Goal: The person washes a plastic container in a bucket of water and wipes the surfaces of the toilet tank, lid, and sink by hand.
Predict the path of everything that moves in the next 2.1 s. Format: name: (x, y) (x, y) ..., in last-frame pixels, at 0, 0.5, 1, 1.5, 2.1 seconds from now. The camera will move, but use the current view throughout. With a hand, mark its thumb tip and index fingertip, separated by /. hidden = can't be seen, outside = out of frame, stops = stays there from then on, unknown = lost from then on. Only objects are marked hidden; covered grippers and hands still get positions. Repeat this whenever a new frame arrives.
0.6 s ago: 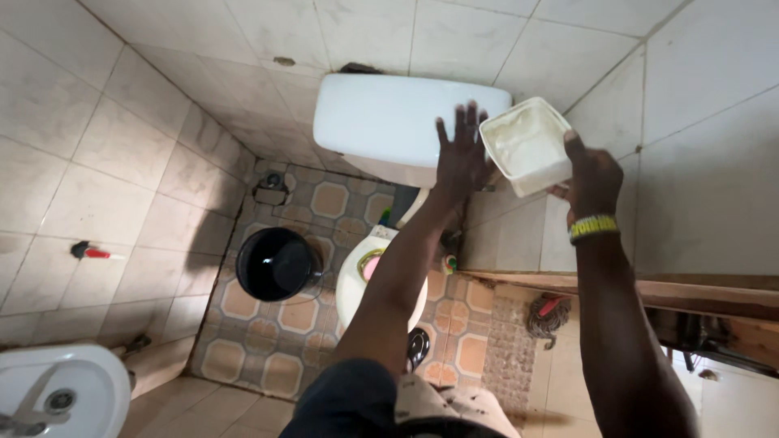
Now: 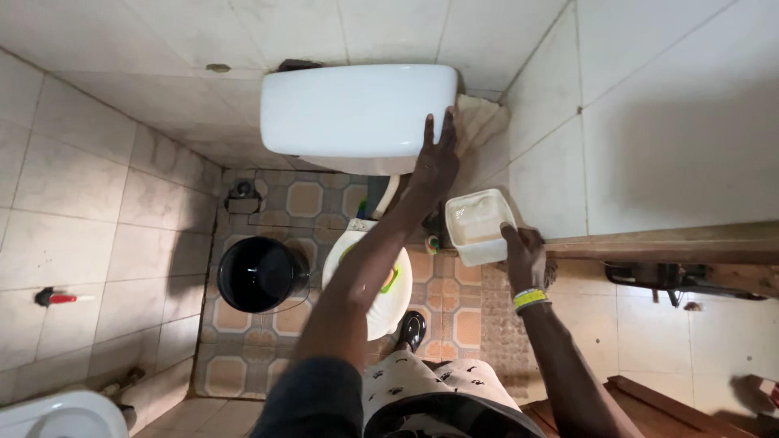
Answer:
white square plastic container: (480, 226) (464, 240) (472, 151) (481, 210) (466, 123)
left hand: (450, 161)/(448, 140) (453, 187)/(455, 171) (396, 221)/(401, 215) (423, 184)/(426, 177) (387, 221)/(388, 211)
right hand: (506, 223)/(507, 230) (498, 234)/(500, 240) (478, 155)/(511, 158) (509, 211)/(507, 213) (494, 122)/(496, 127)

